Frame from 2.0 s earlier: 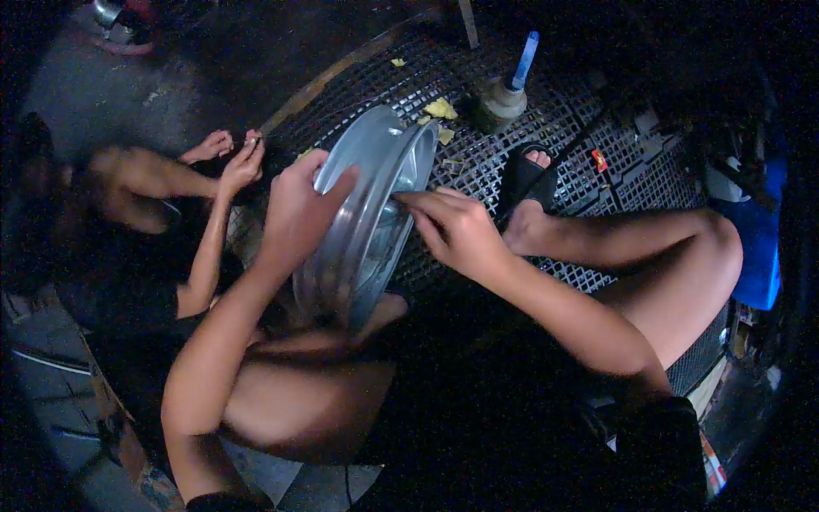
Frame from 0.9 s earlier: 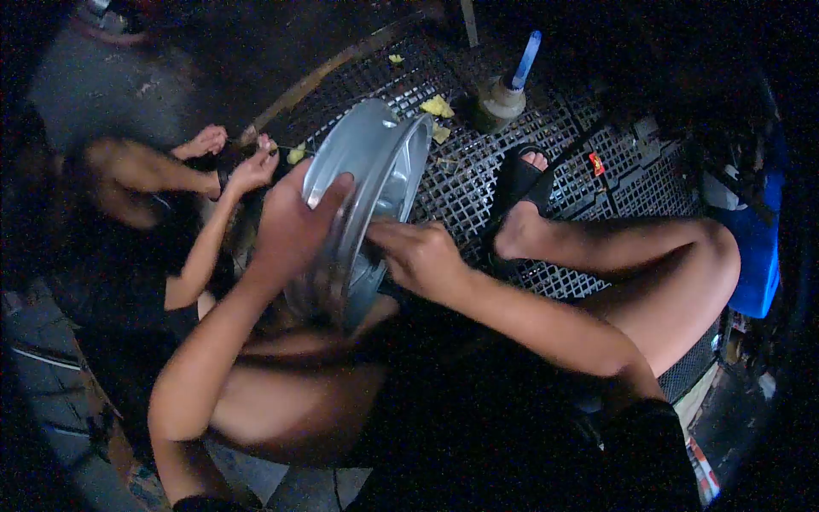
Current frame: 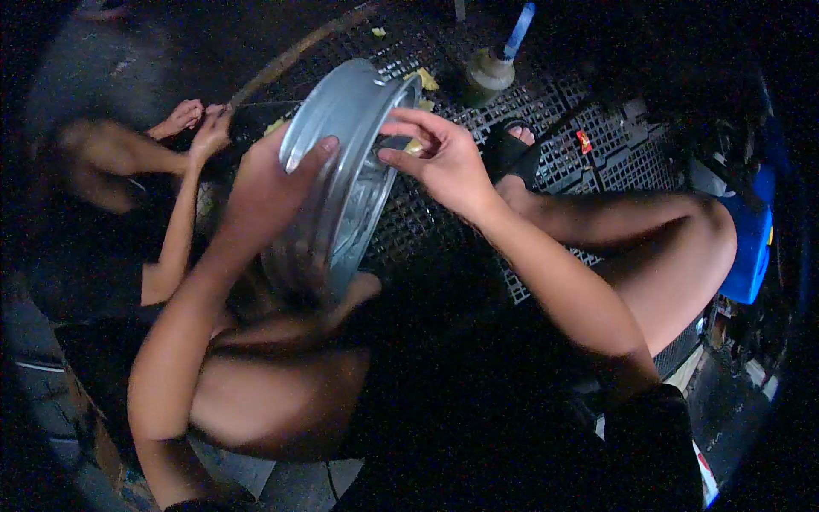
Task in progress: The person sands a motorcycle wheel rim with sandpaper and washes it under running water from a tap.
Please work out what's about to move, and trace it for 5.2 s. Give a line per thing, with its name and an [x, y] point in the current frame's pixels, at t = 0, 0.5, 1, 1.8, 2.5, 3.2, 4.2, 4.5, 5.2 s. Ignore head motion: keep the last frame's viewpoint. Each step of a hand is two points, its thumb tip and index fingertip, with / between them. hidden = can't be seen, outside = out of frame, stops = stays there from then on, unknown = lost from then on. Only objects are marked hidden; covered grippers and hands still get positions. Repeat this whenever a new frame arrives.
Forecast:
silver motorcycle wheel rim: [340, 182] [333, 185] [322, 189] [341, 177] [348, 178] [339, 195] [310, 206] [306, 206] [321, 181]
small folded piece of sandpaper: [390, 143] [392, 147] [394, 139] [392, 145] [379, 151] [369, 167] hidden hidden [375, 136]
left hand: [335, 143]/[327, 137] [340, 141]/[338, 133] [334, 133]/[328, 125] [347, 130]/[343, 128] [344, 144]/[339, 138] [323, 165]/[319, 158] [316, 157]/[314, 147] [311, 156]/[310, 148] [254, 208]/[265, 211]
right hand: [383, 163]/[386, 107] [368, 163]/[379, 141] [372, 151]/[374, 143] [377, 155]/[388, 138] [373, 159]/[393, 160] [380, 177]/[404, 171] [368, 171]/[347, 159] [378, 172]/[352, 156] [384, 142]/[392, 131]

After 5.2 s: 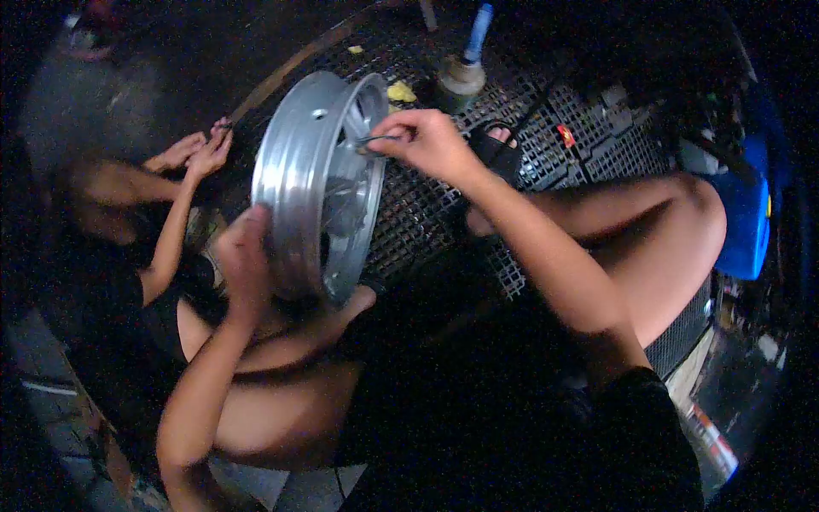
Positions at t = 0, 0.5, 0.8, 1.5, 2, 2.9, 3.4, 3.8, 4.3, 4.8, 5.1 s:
silver motorcycle wheel rim: [320, 187] [326, 190] [326, 188] [332, 189] [327, 193] [322, 198] [314, 189] [259, 209] [259, 209] [290, 198] [292, 193]
small folded piece of sandpaper: [367, 142] [360, 126] [362, 133] [365, 157] [383, 130] [382, 126] [389, 129] [331, 111] [304, 134] [378, 115] [370, 145]
left hand: [260, 213]/[270, 218] [308, 154]/[280, 162] [304, 159]/[284, 166] [306, 167]/[286, 170] [305, 162]/[284, 163] [306, 162]/[286, 164] [300, 171]/[278, 158] [331, 141]/[313, 109] [275, 170]/[266, 159] [281, 165]/[268, 156] [284, 155]/[275, 147]
right hand: [375, 147]/[382, 137] [348, 127]/[375, 135] [356, 137]/[380, 145] [365, 163]/[392, 170] [383, 137]/[385, 117] [370, 137]/[381, 134] [389, 135]/[395, 132] [348, 114]/[350, 108] [292, 153]/[292, 120] [378, 122]/[378, 113] [373, 151]/[362, 135]

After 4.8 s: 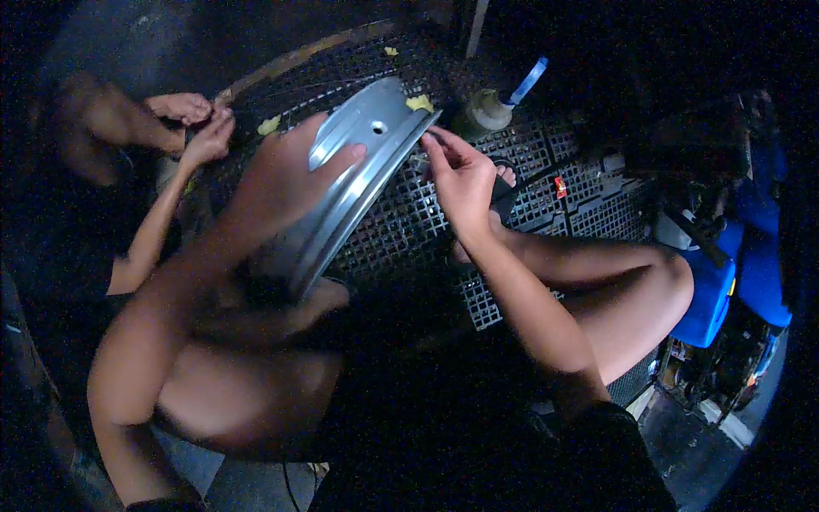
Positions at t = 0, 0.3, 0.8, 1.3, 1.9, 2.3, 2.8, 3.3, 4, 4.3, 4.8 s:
silver motorcycle wheel rim: [352, 179] [352, 176] [349, 182] [350, 181] [357, 177] [365, 168] [362, 182] [363, 167] [361, 169] stops
small folded piece of sandpaper: [429, 134] [413, 157] [403, 159] [390, 163] [382, 169] [408, 154] [411, 148] [415, 143] [408, 157] [412, 158] [420, 160]
left hand: [361, 149]/[339, 137] [363, 141]/[344, 132] [363, 129]/[348, 129] [364, 128]/[344, 118] [375, 129]/[355, 128] [365, 121]/[339, 116] [309, 177]/[289, 164] [352, 135]/[326, 131] [364, 127]/[333, 135] [354, 156]/[331, 143] [369, 125]/[336, 133]
right hand: [429, 141]/[428, 132] [414, 163]/[409, 147] [405, 170]/[401, 148] [412, 189]/[385, 165] [414, 191]/[384, 167] [436, 174]/[420, 155] [398, 189]/[387, 186] [414, 141]/[396, 132] [408, 160]/[397, 156] [405, 138]/[393, 130] [434, 160]/[427, 156]

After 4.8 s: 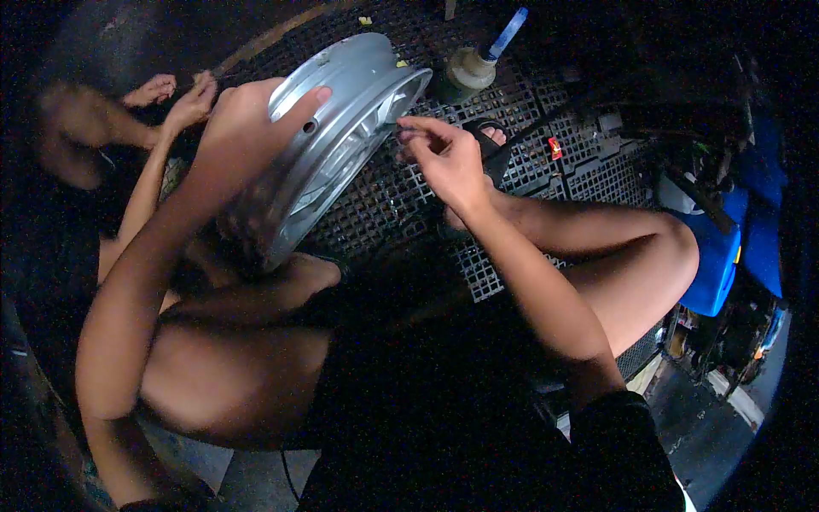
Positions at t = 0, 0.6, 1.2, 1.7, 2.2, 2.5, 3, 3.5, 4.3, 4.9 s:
silver motorcycle wheel rim: [325, 147] [325, 145] [331, 142] [333, 138] [331, 134] [353, 135] [338, 150] stops
small folded piece of sandpaper: [394, 127] [380, 120] [375, 121] [399, 131] [418, 139] [427, 144] [392, 145] [358, 157] [382, 139] [371, 135]
left hand: [326, 95]/[297, 108] [327, 97]/[298, 109] [325, 106]/[297, 116] [324, 114]/[295, 118] [332, 108]/[305, 97] [347, 81]/[318, 95] [263, 158]/[243, 136] [332, 121]/[307, 129] [348, 108]/[318, 123] [337, 102]/[318, 117]
right hand: [409, 126]/[401, 122] [382, 117]/[403, 111] [371, 117]/[387, 126] [371, 103]/[384, 118] [385, 97]/[394, 124] [423, 136]/[435, 153] [392, 148]/[392, 161] [355, 155]/[368, 183] [370, 126]/[383, 157] [370, 132]/[383, 159]

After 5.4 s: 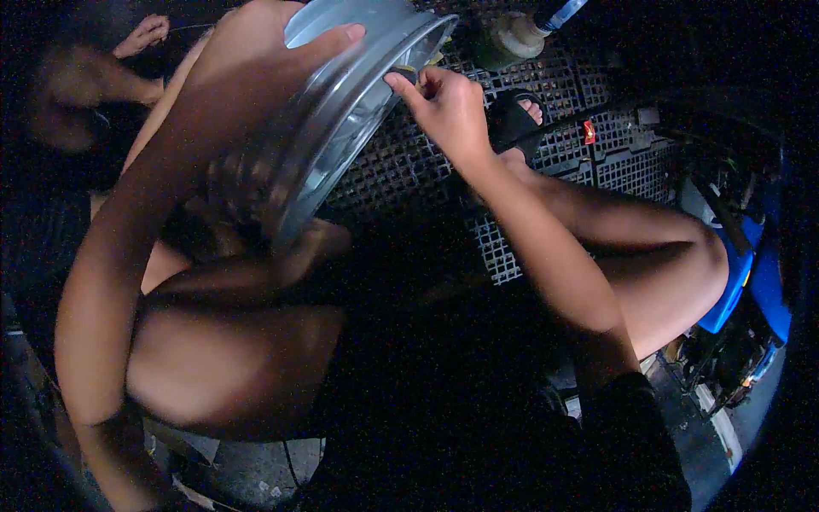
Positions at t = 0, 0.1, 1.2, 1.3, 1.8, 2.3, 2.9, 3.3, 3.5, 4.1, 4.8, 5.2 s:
silver motorcycle wheel rim: [330, 118] [331, 119] [330, 89] [345, 100] [348, 99] [338, 99] [352, 87] [351, 89] [347, 91] [335, 102] stops
small folded piece of sandpaper: [402, 76] [400, 75] [406, 30] [396, 69] [437, 75] [424, 52] [410, 62] [398, 66] [391, 68] [374, 73] [400, 47] [396, 59]
left hand: [358, 42]/[328, 52] [360, 39]/[328, 52] [351, 22]/[323, 27] [366, 45]/[337, 50] [365, 41]/[330, 44] [361, 47]/[335, 48] [366, 35]/[335, 40] [364, 30]/[336, 46] [364, 35]/[326, 42] [336, 30]/[315, 56] [344, 29]/[319, 51] [343, 33]/[314, 54]
right hand: [393, 79]/[428, 93] [387, 80]/[422, 94] [388, 25]/[406, 60] [391, 69]/[407, 93] [428, 84]/[438, 104] [423, 52]/[417, 47] [415, 60]/[404, 69] [412, 63]/[402, 64] [420, 60]/[413, 63] [395, 97]/[384, 64] [409, 48]/[400, 49] [395, 59]/[403, 59]

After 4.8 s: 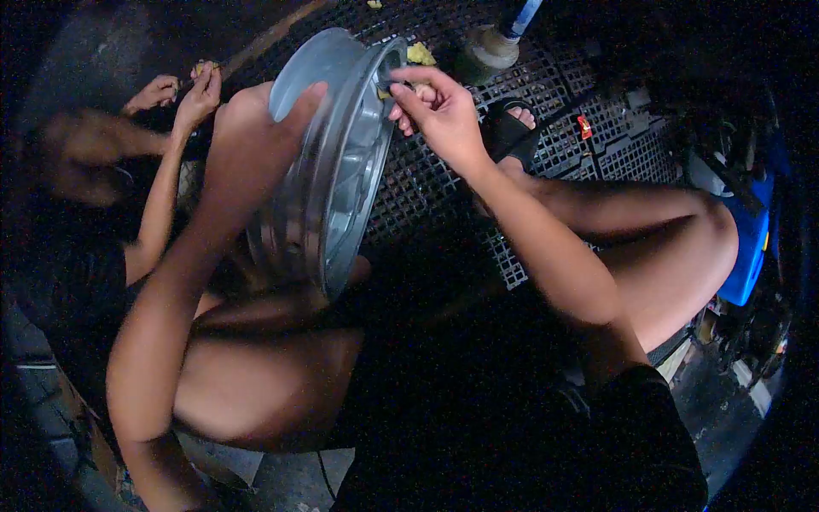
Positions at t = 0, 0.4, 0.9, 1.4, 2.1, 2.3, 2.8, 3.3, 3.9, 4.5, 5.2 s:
silver motorcycle wheel rim: [328, 161] [326, 163] [332, 160] [330, 159] [335, 161] [339, 164] [343, 160] [342, 163] [319, 155] [320, 175] [318, 142]
small folded piece of sandpaper: [389, 88] [388, 100] [389, 119] [380, 116] [398, 117] [393, 128] [404, 108] [406, 118] [398, 124] [373, 141] [370, 87]
left hand: [324, 88]/[305, 110] [325, 90]/[302, 112] [330, 91]/[309, 115] [327, 97]/[306, 118] [331, 101]/[311, 119] [337, 109]/[315, 120] [342, 117]/[318, 123] [339, 120]/[314, 128] [242, 170]/[227, 164] [300, 133]/[271, 155] [289, 103]/[278, 113]
right hand: [398, 89]/[390, 90] [386, 101]/[395, 98] [387, 119]/[403, 125] [380, 108]/[396, 120] [390, 113]/[402, 121] [385, 127]/[402, 134] [395, 101]/[413, 121] [399, 104]/[413, 129] [401, 128]/[404, 130] [390, 150]/[376, 137] [377, 100]/[365, 78]

